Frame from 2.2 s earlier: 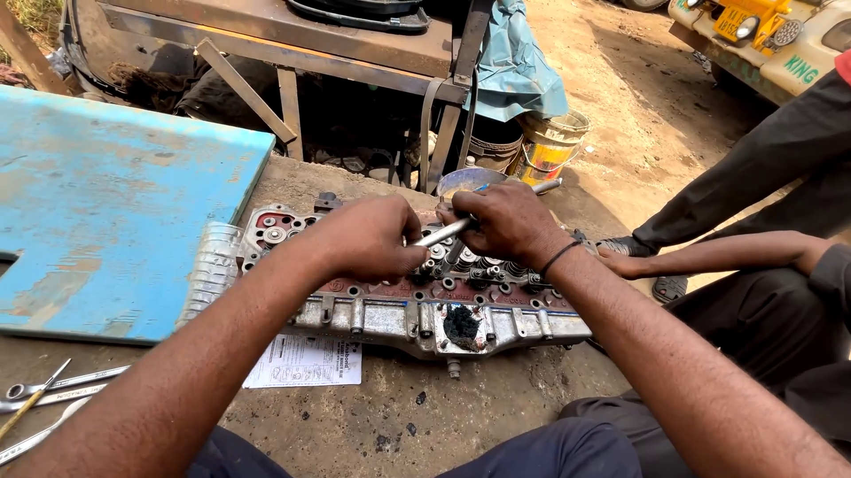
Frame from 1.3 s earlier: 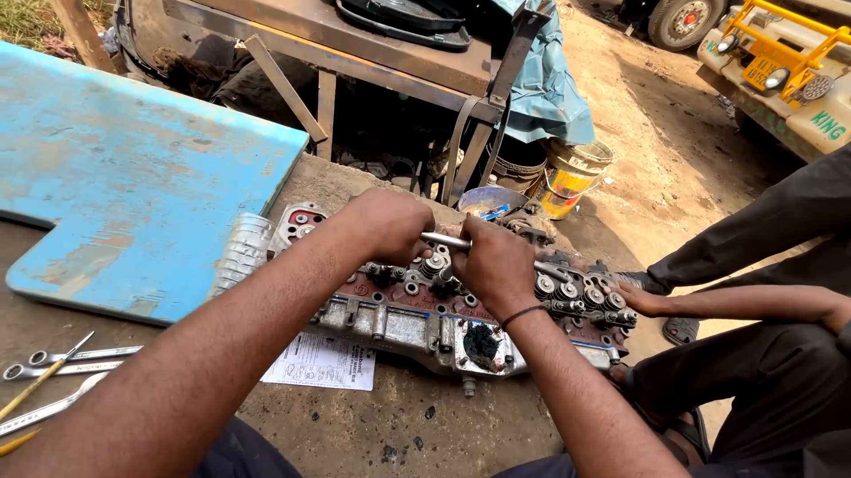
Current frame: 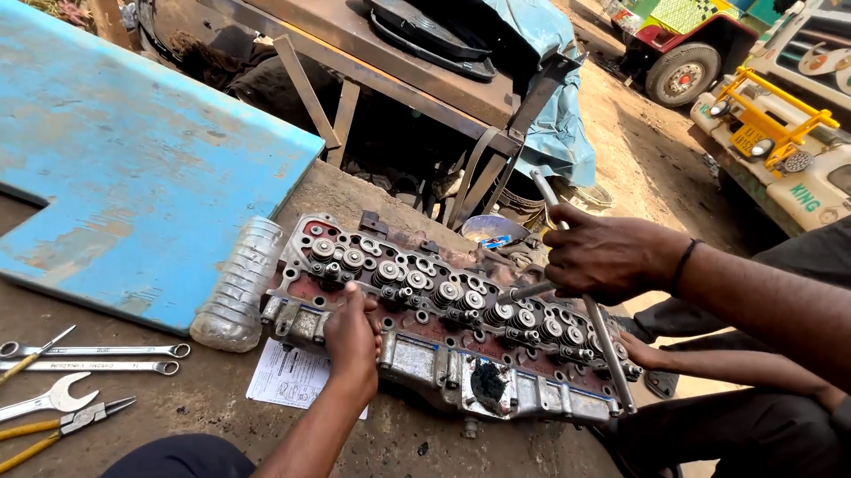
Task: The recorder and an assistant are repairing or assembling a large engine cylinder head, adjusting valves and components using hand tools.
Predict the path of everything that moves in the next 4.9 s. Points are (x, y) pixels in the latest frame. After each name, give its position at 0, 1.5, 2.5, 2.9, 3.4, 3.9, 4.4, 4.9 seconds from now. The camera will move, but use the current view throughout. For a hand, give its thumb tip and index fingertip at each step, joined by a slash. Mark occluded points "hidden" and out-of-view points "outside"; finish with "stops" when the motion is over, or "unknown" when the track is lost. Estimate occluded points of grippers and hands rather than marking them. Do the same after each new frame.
steel T-handle socket wrench: (574, 281) (541, 313) (488, 290) (490, 286) (485, 276) (490, 266) (510, 247) (495, 274)
left hand: (366, 283)/(382, 314) (393, 282)/(409, 314) (512, 359)/(491, 364) (490, 362)/(474, 355) (437, 298)/(393, 297) (531, 262)/(498, 230) (502, 263)/(497, 247) (517, 310)/(507, 276)
right hand: (577, 283)/(578, 269) (510, 315)/(532, 301) (454, 310)/(477, 289) (479, 313)/(482, 253) (489, 300)/(518, 275) (460, 297)/(457, 290) (515, 254)/(526, 234) (538, 324)/(543, 335)

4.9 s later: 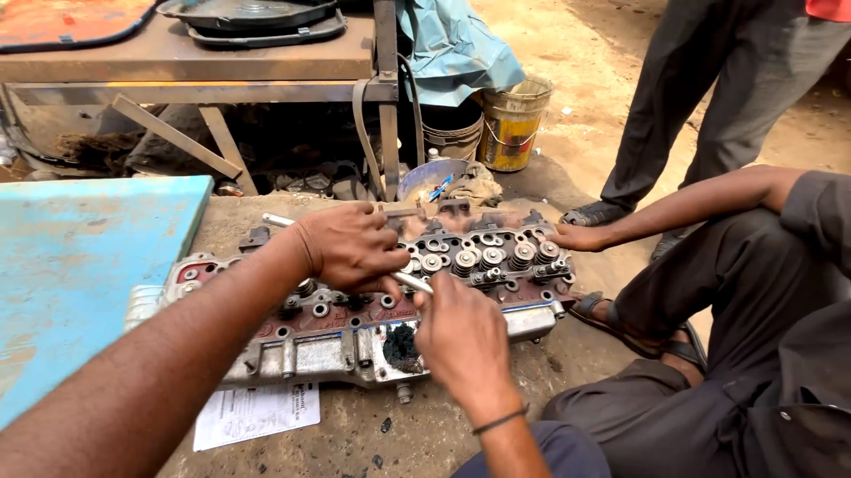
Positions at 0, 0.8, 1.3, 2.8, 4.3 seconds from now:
steel T-handle socket wrench: (362, 258) (380, 286) (377, 288) (333, 248) (353, 236)
left hand: (403, 283)/(389, 250) (410, 246)/(374, 209) (398, 249)/(377, 241) (392, 250)/(419, 226) (360, 242)/(346, 255)
right hand: (420, 290)/(437, 298) (420, 288)/(395, 288) (377, 232)/(375, 206) (406, 260)/(423, 222) (358, 243)/(375, 221)

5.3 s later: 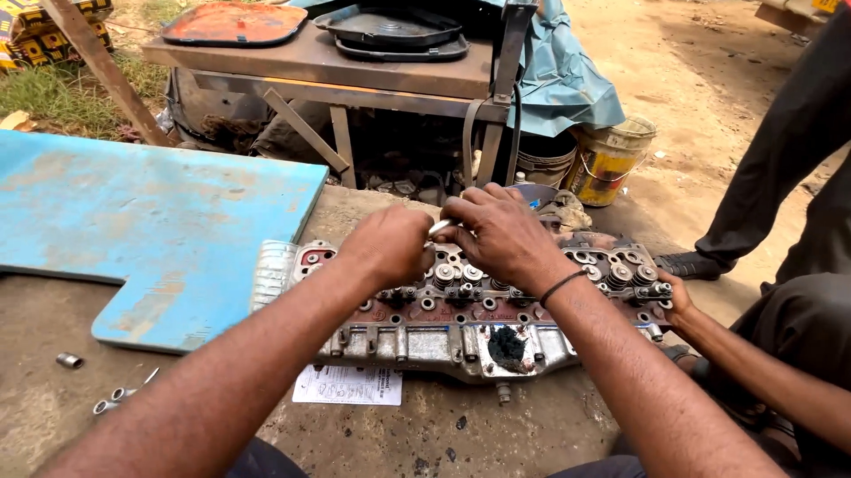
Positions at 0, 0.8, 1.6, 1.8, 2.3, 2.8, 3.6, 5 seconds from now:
steel T-handle socket wrench: (425, 235) (384, 249) (399, 270) (407, 272) (418, 280) (416, 233) (415, 236) (426, 283)
left hand: (423, 249)/(418, 242) (386, 272)/(386, 266) (422, 220)/(415, 218) (423, 231)/(417, 231) (421, 234)/(410, 231) (471, 225)/(469, 176) (428, 229)/(422, 213) (432, 251)/(410, 241)
right hand: (438, 237)/(451, 220) (417, 241)/(424, 240) (372, 164)/(401, 158) (374, 182)/(400, 176) (371, 221)/(397, 199) (459, 289)/(466, 330) (433, 202)/(444, 189) (416, 251)/(400, 215)

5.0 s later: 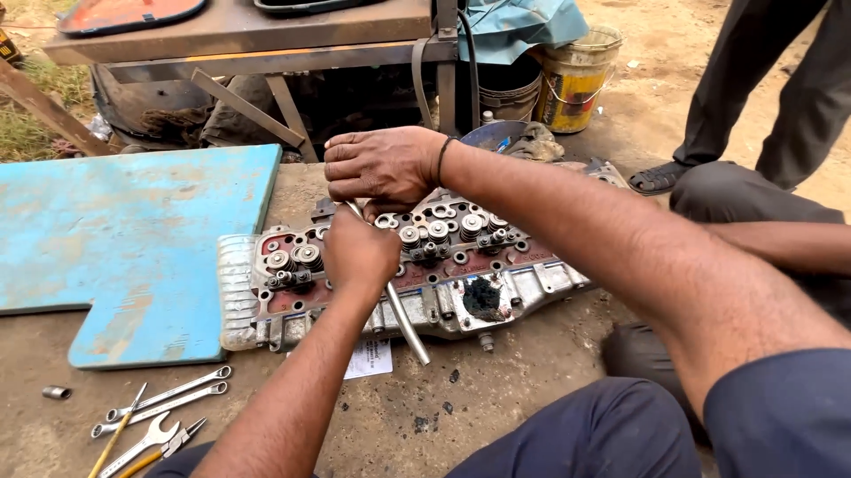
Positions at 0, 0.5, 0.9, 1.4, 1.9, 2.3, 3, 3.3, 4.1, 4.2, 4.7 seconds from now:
steel T-handle socket wrench: (379, 259) (374, 271) (368, 210) (357, 226) (308, 206) (302, 249) (317, 264) (322, 237) (300, 236) (307, 226) (334, 232)
left hand: (380, 225)/(357, 218) (383, 241)/(355, 212) (370, 227)/(367, 213) (385, 247)/(372, 230) (332, 240)/(313, 214) (343, 229)/(310, 223) (336, 242)/(321, 235) (328, 226)/(315, 218) (353, 231)/(348, 210) (345, 225)/(350, 201) (361, 228)/(366, 215)
right hand: (361, 228)/(337, 194) (373, 205)/(363, 185) (391, 201)/(394, 187) (418, 242)/(439, 248) (358, 171)/(353, 162) (322, 178)/(307, 167) (327, 206)/(317, 187) (330, 218)/(318, 189) (354, 232)/(357, 190) (362, 212)/(364, 179) (381, 201)/(394, 189)

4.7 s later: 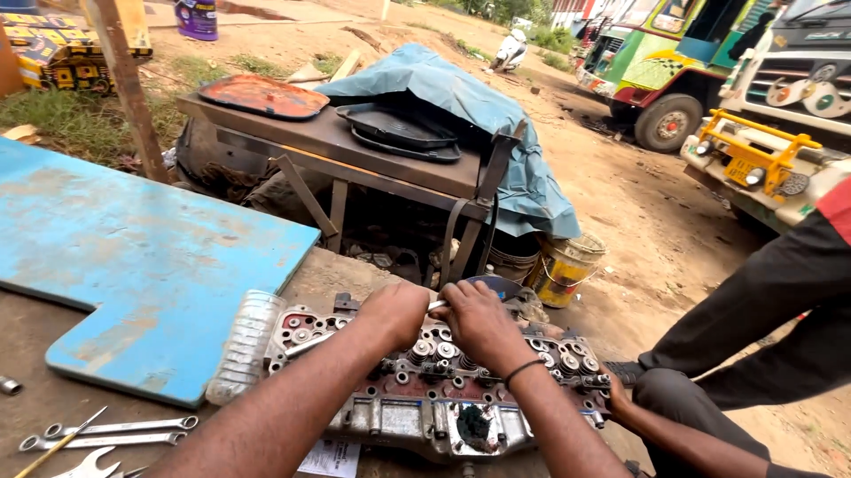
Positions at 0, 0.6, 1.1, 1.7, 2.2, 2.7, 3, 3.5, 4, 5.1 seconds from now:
steel T-handle socket wrench: (386, 320) (420, 322) (414, 321) (423, 335) (418, 330) (342, 314) (349, 341) (352, 320) (327, 328) (322, 317)
left hand: (408, 324)/(414, 314) (420, 328)/(420, 321) (411, 327)/(408, 332) (425, 346)/(424, 332) (368, 345)/(372, 321) (288, 341)/(281, 320) (302, 402)/(304, 401) (305, 316)/(266, 332) (362, 305)/(349, 243) (355, 340)/(343, 324)
right hand: (439, 309)/(452, 302) (441, 320)/(443, 301) (430, 327)/(440, 318) (423, 351)/(440, 335) (399, 349)/(424, 328) (341, 329)/(369, 324) (331, 344)/(349, 321) (372, 333)/(394, 347) (292, 356)/(295, 348) (389, 333)/(401, 352)

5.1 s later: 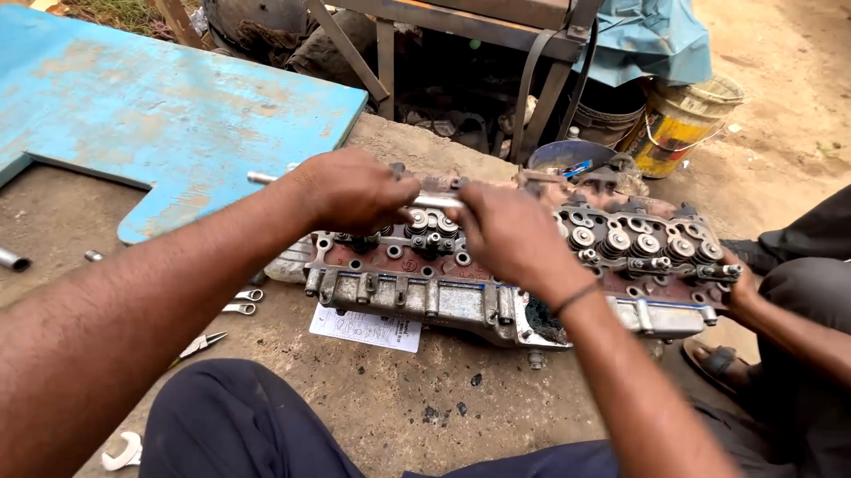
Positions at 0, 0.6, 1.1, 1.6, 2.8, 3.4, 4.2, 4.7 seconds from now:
steel T-handle socket wrench: (372, 193) (355, 178) (333, 176) (362, 186) (361, 206) (374, 187) (390, 193) (382, 199)
left hand: (412, 217)/(397, 200) (371, 218)/(361, 187) (364, 203)/(330, 191) (381, 201)/(359, 207) (356, 243)/(353, 218) (400, 205)/(380, 195) (413, 206)/(380, 210) (407, 186)/(378, 205)
right hand: (450, 207)/(466, 229) (446, 155)/(447, 151) (392, 111)/(379, 108) (378, 129)/(372, 119) (423, 226)/(443, 230) (445, 138)/(446, 131) (402, 170)/(432, 163) (414, 205)/(452, 192)

